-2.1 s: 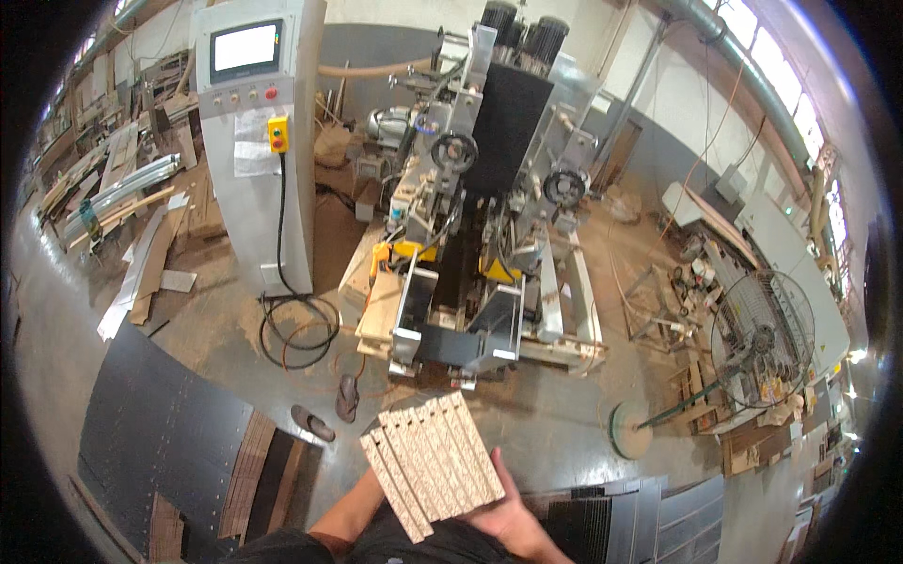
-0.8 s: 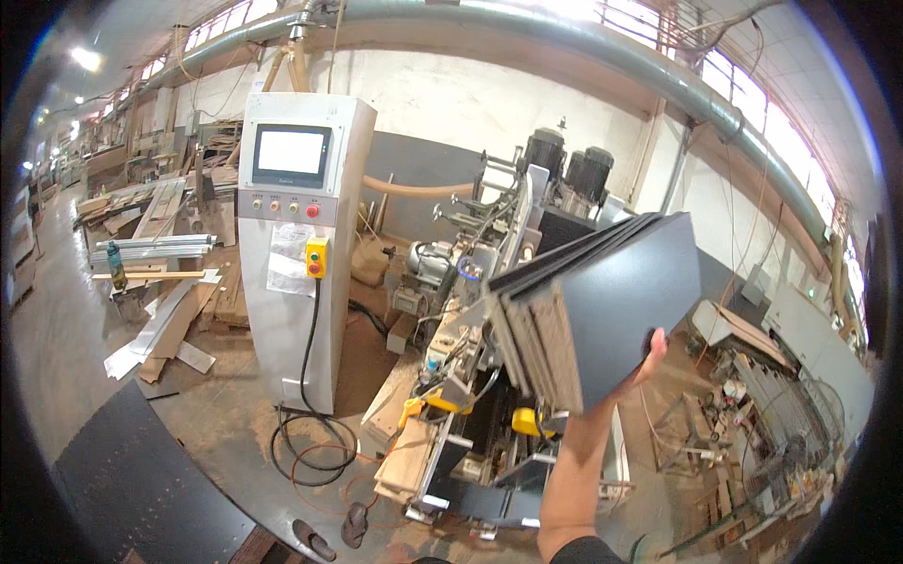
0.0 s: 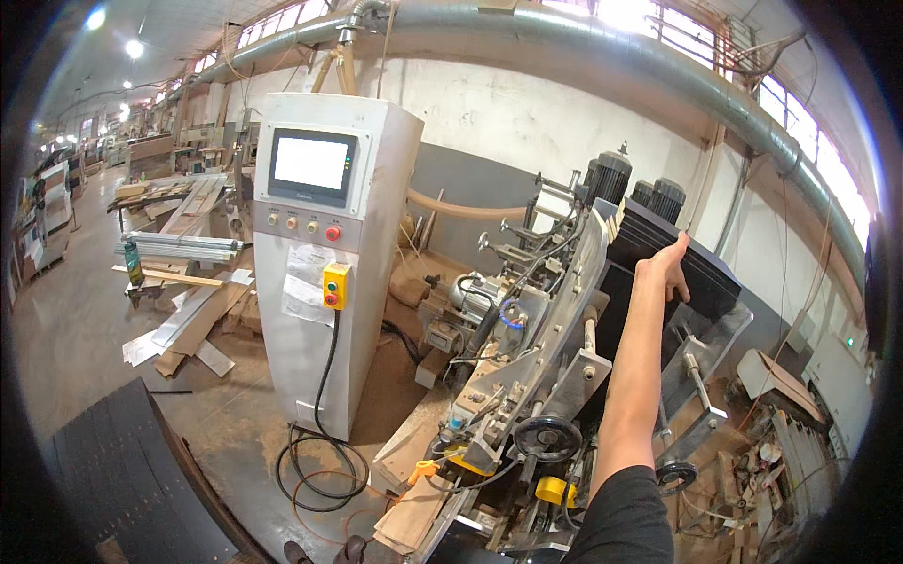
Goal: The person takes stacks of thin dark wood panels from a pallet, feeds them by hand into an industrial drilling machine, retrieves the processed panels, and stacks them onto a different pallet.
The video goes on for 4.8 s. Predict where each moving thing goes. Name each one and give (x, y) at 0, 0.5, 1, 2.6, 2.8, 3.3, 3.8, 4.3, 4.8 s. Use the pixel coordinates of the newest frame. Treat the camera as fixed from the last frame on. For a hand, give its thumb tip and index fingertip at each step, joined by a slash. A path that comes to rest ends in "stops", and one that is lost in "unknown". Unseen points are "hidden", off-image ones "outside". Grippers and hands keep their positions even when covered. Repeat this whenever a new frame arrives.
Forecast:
stack of dark wood panels: (674, 258) (662, 257) (656, 252) hidden hidden hidden hidden hidden hidden
right hand: (682, 234)/(686, 304) (664, 229)/(678, 294) (647, 234)/(679, 228) (536, 425)/(556, 415) (470, 518)/(492, 507) outside outside stops

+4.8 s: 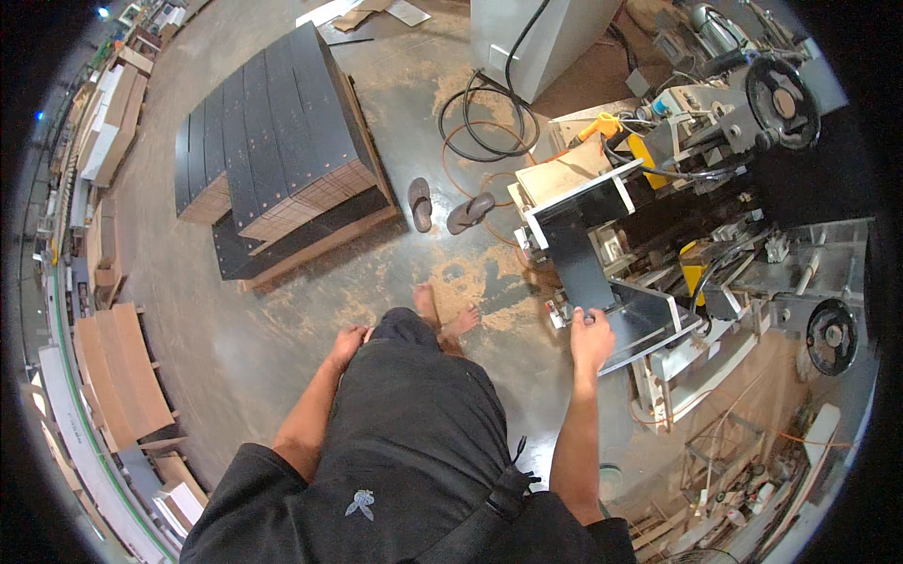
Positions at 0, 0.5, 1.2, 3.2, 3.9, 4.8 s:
left hand: (365, 330)/(365, 330) (360, 334)/(365, 338) (358, 293)/(362, 297) (354, 302)/(357, 307) (356, 303)/(359, 308) (364, 298)/(365, 303)

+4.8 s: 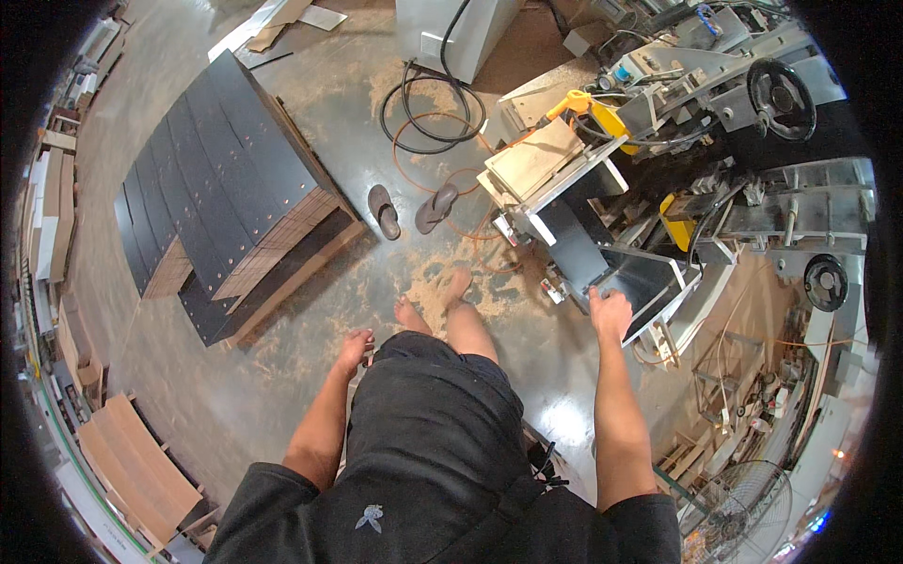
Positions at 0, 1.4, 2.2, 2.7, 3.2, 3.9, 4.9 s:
left hand: (370, 330)/(371, 333) (368, 330)/(370, 332) (370, 329)/(372, 331) (370, 332)/(372, 334) (373, 325)/(374, 326) (385, 332)/(388, 337) (363, 346)/(366, 351)

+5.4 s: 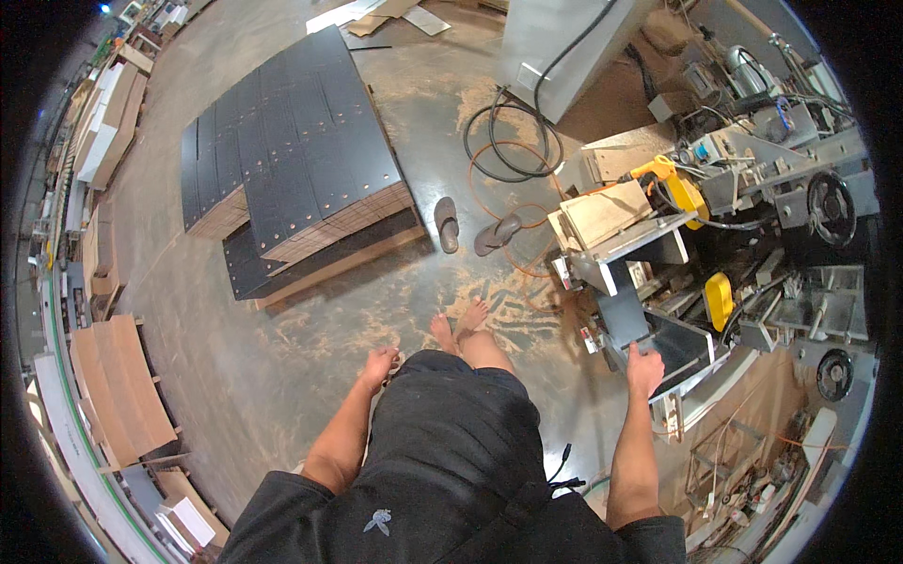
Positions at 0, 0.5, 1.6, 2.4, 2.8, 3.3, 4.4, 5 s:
left hand: (396, 348)/(398, 351) (388, 319)/(389, 322) (377, 264)/(379, 266) (384, 315)/(386, 318) (390, 277)/(393, 284) (403, 298)/(405, 306) (406, 299)/(407, 305) (406, 290)/(406, 296)

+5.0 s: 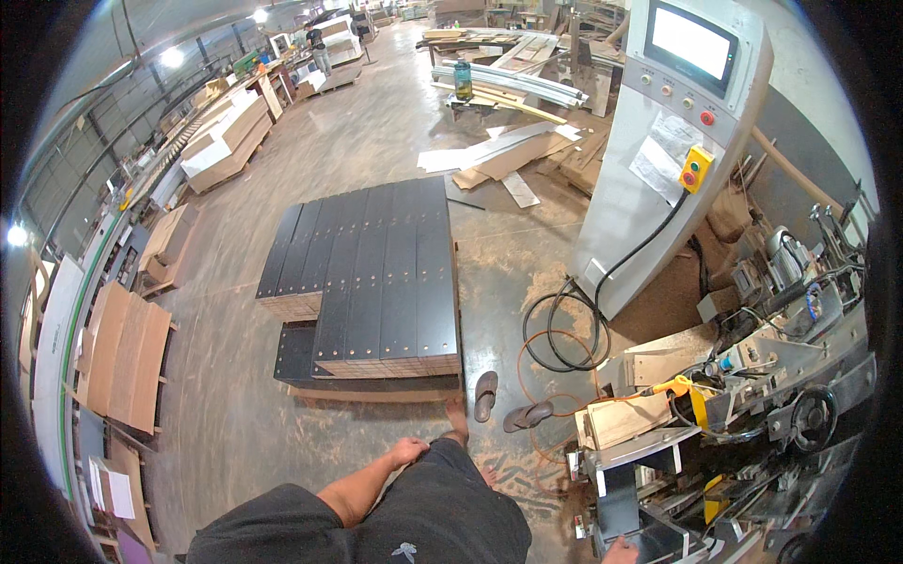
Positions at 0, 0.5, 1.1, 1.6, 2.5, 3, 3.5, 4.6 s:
stack of dark wood panels with holes: (618, 503) (618, 503) (618, 503) (618, 503) (618, 503) (618, 503) (605, 508) (635, 525)
left hand: (428, 446)/(427, 450) (427, 451)/(425, 455) (422, 457)/(419, 462) (425, 452)/(423, 458) (428, 454)/(425, 459) (414, 451)/(412, 457) (397, 441)/(393, 442) (406, 424)/(405, 427)
right hand: (623, 537)/(621, 554) (621, 538)/(622, 552) (622, 537)/(622, 545) (622, 540)/(618, 548) (621, 540)/(617, 546) (606, 511)/(608, 507) (610, 518)/(600, 500) outside/(649, 541)

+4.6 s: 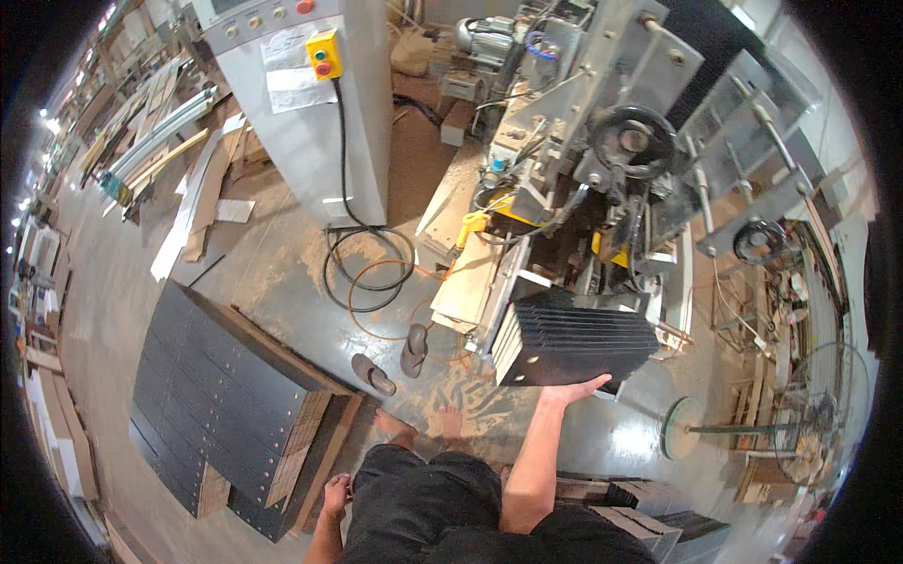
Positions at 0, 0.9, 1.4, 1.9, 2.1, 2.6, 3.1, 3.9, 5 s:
stack of dark wood panels with holes: (571, 345) (545, 375) (479, 379) (373, 465) (323, 509) (269, 549) (263, 551) (269, 501) (268, 482)
left hand: (348, 476)/(351, 476) (372, 497)/(376, 496) (403, 543)/(404, 538) outside outside outside (250, 559)/(257, 553) (252, 503)/(264, 499) outside
right hand: (611, 376)/(598, 344) (561, 348)/(547, 327) (518, 365)/(482, 345) (405, 471)/(361, 452) (337, 518)/(310, 497) (251, 535)/(253, 536) (238, 542)/(247, 537) (264, 511)/(273, 494) (301, 516)/(314, 511)

